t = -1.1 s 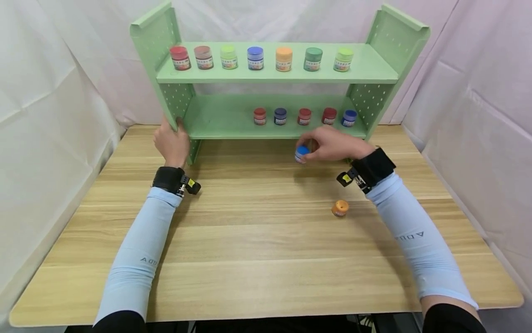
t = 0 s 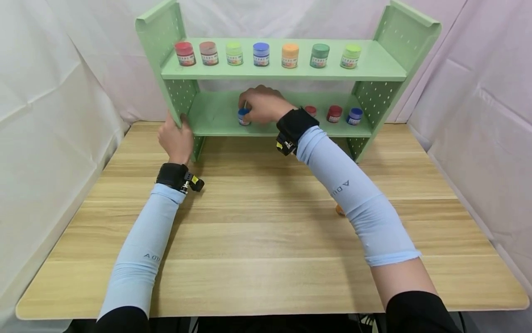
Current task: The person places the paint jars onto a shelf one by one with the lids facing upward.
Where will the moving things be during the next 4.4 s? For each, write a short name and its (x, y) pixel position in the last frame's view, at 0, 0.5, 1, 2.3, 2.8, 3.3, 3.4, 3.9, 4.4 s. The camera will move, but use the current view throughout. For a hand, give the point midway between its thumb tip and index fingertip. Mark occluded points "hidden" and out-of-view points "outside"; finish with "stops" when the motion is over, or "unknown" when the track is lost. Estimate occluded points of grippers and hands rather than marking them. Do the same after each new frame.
small orange paint jar: (340, 210) (340, 210) (340, 210) (340, 210) (340, 210) (345, 207) (345, 207) (342, 199) (337, 189)
right hand: (240, 114) (240, 109) (239, 109) (296, 154) (324, 191) (341, 202) (342, 204) (341, 202) (335, 192)

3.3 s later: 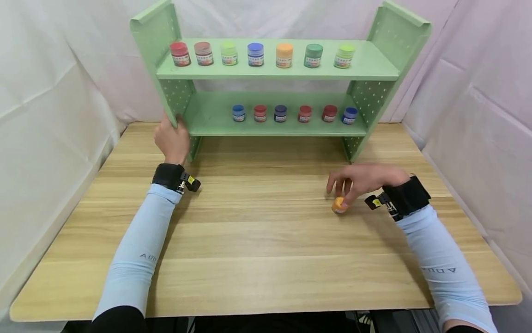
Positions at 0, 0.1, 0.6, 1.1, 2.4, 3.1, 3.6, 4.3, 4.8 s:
small orange paint jar: (339, 205) (340, 205) (337, 198) (332, 187) (328, 175) (318, 169) (261, 143) (216, 120) (216, 112)
right hand: (337, 201) (337, 203) (336, 201) (331, 191) (327, 177) (317, 170) (260, 143) (211, 119) (213, 108)

